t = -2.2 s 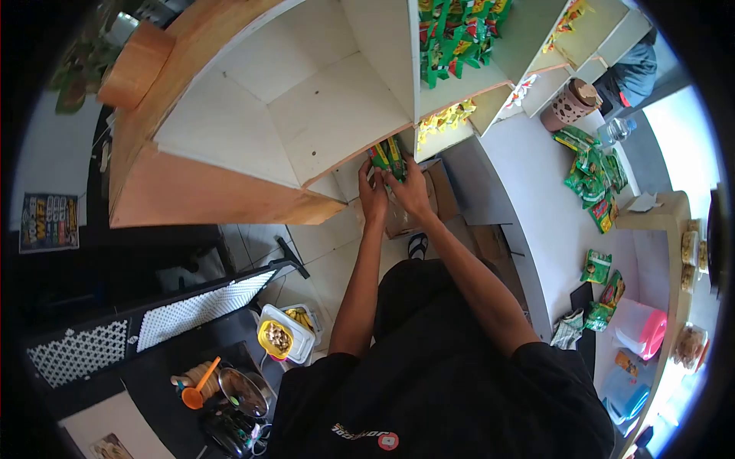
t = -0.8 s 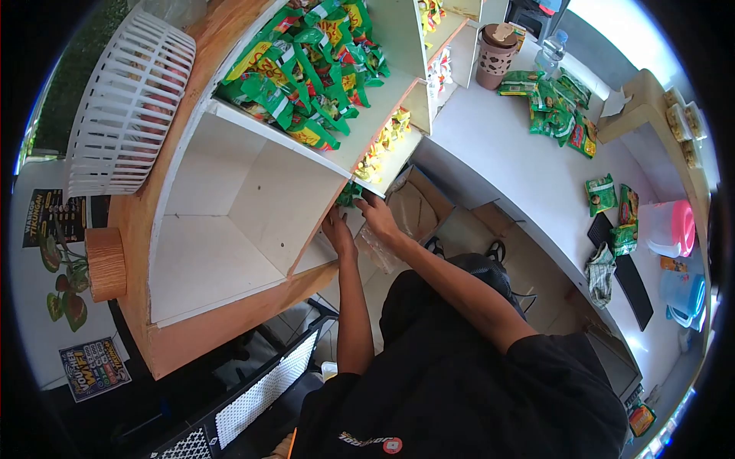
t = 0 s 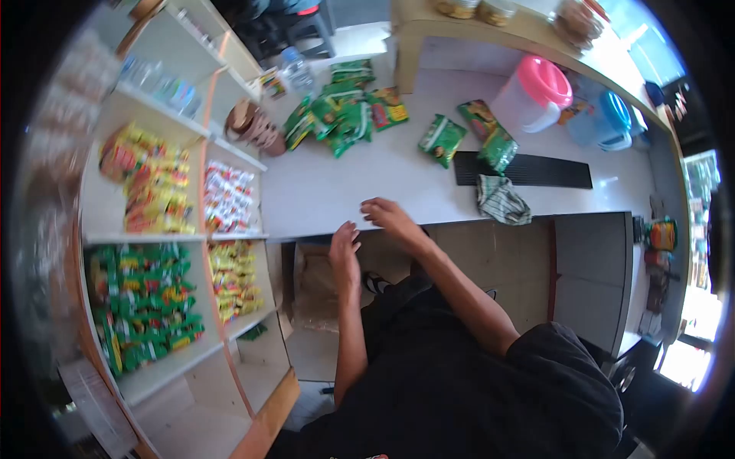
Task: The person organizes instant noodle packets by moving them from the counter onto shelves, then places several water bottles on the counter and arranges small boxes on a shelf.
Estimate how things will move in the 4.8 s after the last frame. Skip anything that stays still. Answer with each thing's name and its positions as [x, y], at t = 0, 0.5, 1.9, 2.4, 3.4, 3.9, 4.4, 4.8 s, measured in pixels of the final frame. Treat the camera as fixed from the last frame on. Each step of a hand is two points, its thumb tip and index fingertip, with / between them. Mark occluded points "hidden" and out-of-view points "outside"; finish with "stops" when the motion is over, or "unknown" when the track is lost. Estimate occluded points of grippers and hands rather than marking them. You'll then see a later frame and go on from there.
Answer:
green noodle packet: [442, 139] [447, 134] [450, 147] [310, 230] [268, 357] hidden hidden hidden
green noodle packet: [497, 149] [500, 146] [472, 129] [309, 213] [260, 346] hidden hidden hidden
left hand: [344, 231]/[348, 222] [465, 148]/[449, 122] [467, 145]/[448, 138] [321, 245]/[303, 242] [258, 362]/[255, 359] [247, 355]/[246, 352] [249, 358]/[247, 356] [275, 352]/[275, 348]
right hand: [368, 207]/[361, 208] [500, 156]/[511, 159] [482, 140]/[480, 131] [329, 226]/[319, 204] [254, 350]/[254, 339] [255, 342]/[257, 336] [258, 341]/[262, 335] [271, 328]/[276, 328]

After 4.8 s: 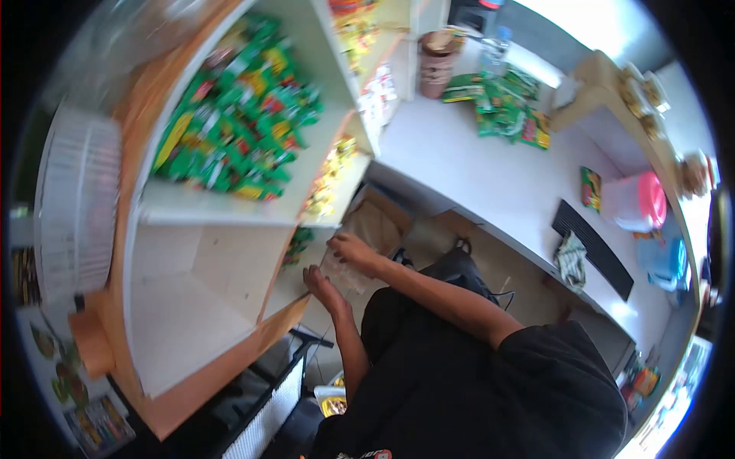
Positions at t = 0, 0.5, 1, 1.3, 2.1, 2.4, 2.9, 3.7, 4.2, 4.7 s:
green and red noodle packet: [534, 129] [534, 129] [539, 127] [540, 131] [543, 142] [552, 159] [496, 176] [282, 287] hidden hidden
green and red noodle packet: [590, 188] [590, 188] [591, 184] [587, 181] [571, 170] [559, 168] [505, 171] [288, 269] hidden hidden
left hand: [312, 268]/[309, 264] [513, 178]/[509, 172] [553, 146]/[542, 121] [552, 151]/[546, 126] [559, 165]/[552, 133] [567, 169]/[553, 148] [512, 187]/[487, 169] [285, 285]/[267, 290] [279, 271]/[267, 267] [284, 273]/[277, 270]
right hand: [330, 242]/[329, 244] [528, 176]/[519, 173] [585, 194]/[602, 188] [582, 192]/[599, 184] [573, 175]/[584, 173] [573, 173]/[568, 172] [522, 175]/[513, 170] [285, 264]/[282, 253] [275, 258]/[272, 251] [263, 264]/[252, 246]

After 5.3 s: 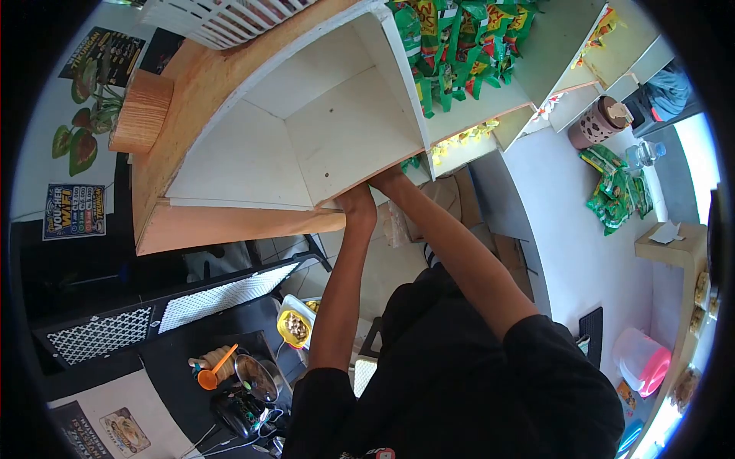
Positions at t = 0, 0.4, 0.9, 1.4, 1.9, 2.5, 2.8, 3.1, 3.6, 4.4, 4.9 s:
green noodle packet: [616, 184] [616, 184] [616, 184] [616, 184] [617, 181] [621, 204] [619, 218] [601, 213] [448, 218] hidden hidden
green noodle packet: [615, 214] [615, 214] [615, 214] [615, 214] [615, 214] [622, 232] [628, 234] [617, 223] [473, 214] [429, 185] [403, 168]
left hand: [356, 168]/[349, 163] [357, 171]/[352, 165] [410, 205]/[398, 180] [575, 222]/[578, 206] [627, 195]/[607, 162] [627, 221]/[620, 187] [623, 233]/[620, 210] [605, 225]/[597, 206] [456, 240]/[447, 230] [382, 149]/[374, 145] [382, 149]/[379, 145]
right hand: [348, 161]/[348, 137] [347, 158]/[349, 136] [393, 183]/[390, 172] [592, 223]/[593, 218] [620, 224]/[618, 232] [624, 232]/[617, 231] [629, 237]/[625, 236] [618, 241]/[617, 228] [482, 243]/[486, 215] [395, 153]/[401, 142] [396, 165]/[403, 153]

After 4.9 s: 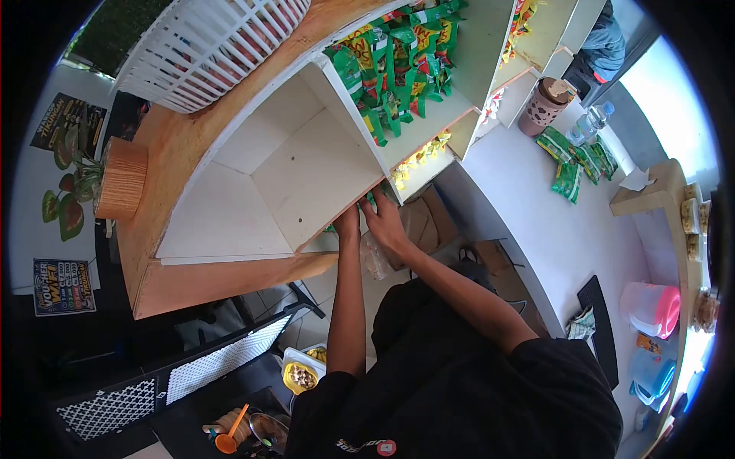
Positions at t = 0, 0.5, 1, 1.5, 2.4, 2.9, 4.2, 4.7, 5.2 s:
green noodle packet: [555, 145] [555, 145] [555, 145] [555, 145] [553, 146] [542, 158] [406, 248] [373, 226] [344, 207]
green noodle packet: [566, 180] [566, 180] [566, 180] [566, 180] [565, 187] [566, 188] [423, 233] [345, 215] [353, 208]
left hand: [346, 186]/[344, 183] [345, 192]/[339, 188] [409, 210]/[404, 205] [560, 162]/[551, 147] [571, 167]/[570, 150] [559, 176]/[558, 171] [422, 257]/[410, 250] [327, 207]/[318, 201] [334, 200]/[327, 194]
right hand: [362, 198]/[366, 185] [364, 202]/[371, 185] [409, 209]/[408, 199] [570, 195]/[572, 194] [568, 192]/[571, 197] [572, 195]/[575, 200] [438, 256]/[436, 233] [340, 203]/[342, 192] [352, 215]/[350, 198]

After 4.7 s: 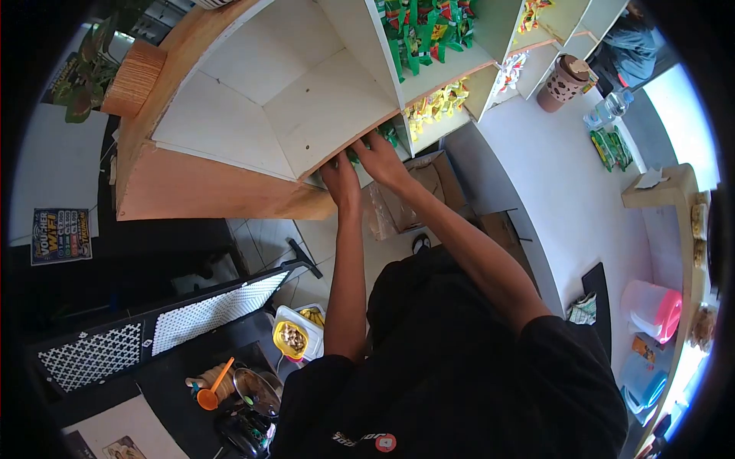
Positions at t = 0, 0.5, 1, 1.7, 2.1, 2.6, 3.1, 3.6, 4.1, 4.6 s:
green noodle packet: [382, 171] [354, 151] [352, 158] [343, 160] [345, 160] hidden hidden hidden hidden hidden
green noodle packet: [603, 150] [603, 150] [603, 150] [603, 150] [603, 150] [603, 150] [603, 150] [602, 148] [594, 151] [585, 150]
green noodle packet: [618, 148] [618, 148] [618, 148] [618, 148] [618, 148] [618, 148] [618, 148] [618, 145] [616, 156] [608, 160]
left hand: [337, 142]/[328, 138] [344, 138]/[338, 134] [340, 141]/[333, 137] [352, 147]/[336, 135] [358, 151]/[338, 139] [450, 184]/[450, 169] [592, 159]/[584, 156] [602, 146]/[598, 151] [599, 152]/[592, 153] [593, 153]/[584, 149]
right hand: [351, 137]/[354, 129] [362, 153]/[362, 137] [371, 156]/[371, 139] [361, 160]/[363, 137] [375, 152]/[375, 138] [466, 166]/[461, 161] [614, 157]/[612, 156] [610, 149]/[622, 139] [615, 158]/[626, 161] [615, 158]/[612, 159]

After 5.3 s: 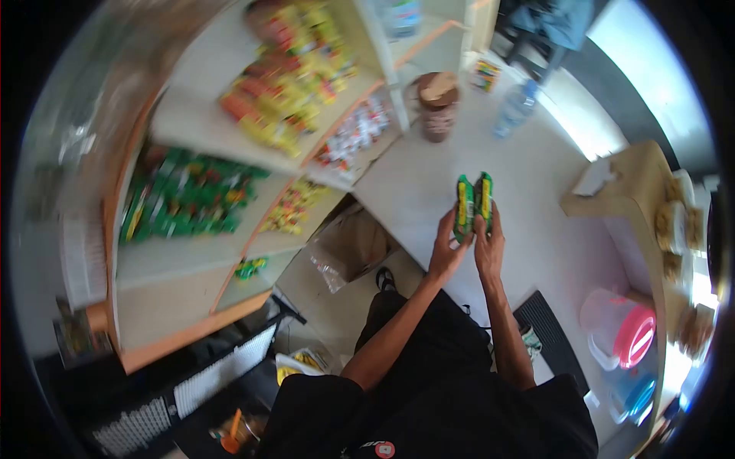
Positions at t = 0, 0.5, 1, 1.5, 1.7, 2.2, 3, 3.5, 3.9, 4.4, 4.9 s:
green noodle packet: [464, 207] [290, 301] [232, 304] [236, 290] [236, 290] [238, 289] [238, 289] [239, 288] hidden hidden hidden
green noodle packet: [483, 202] [291, 292] [235, 293] [242, 280] hidden hidden hidden hidden hidden hidden hidden
left hand: [471, 233]/[457, 206] [306, 313]/[290, 304] [242, 305]/[223, 305] [230, 284]/[221, 280] [231, 280]/[219, 276] [233, 283]/[224, 276] [235, 281]/[226, 273] [237, 285]/[226, 274] [316, 305]/[317, 289] [361, 294]/[364, 280] [403, 284]/[408, 270]
right hand: [479, 215]/[491, 201] [302, 308]/[299, 281] [231, 292]/[231, 278] [241, 275]/[237, 267] [235, 272]/[232, 263] [237, 276]/[228, 267] [229, 272]/[226, 261] [247, 276]/[235, 265] [397, 311]/[399, 298] [481, 322]/[492, 304] [475, 309]/[489, 286]

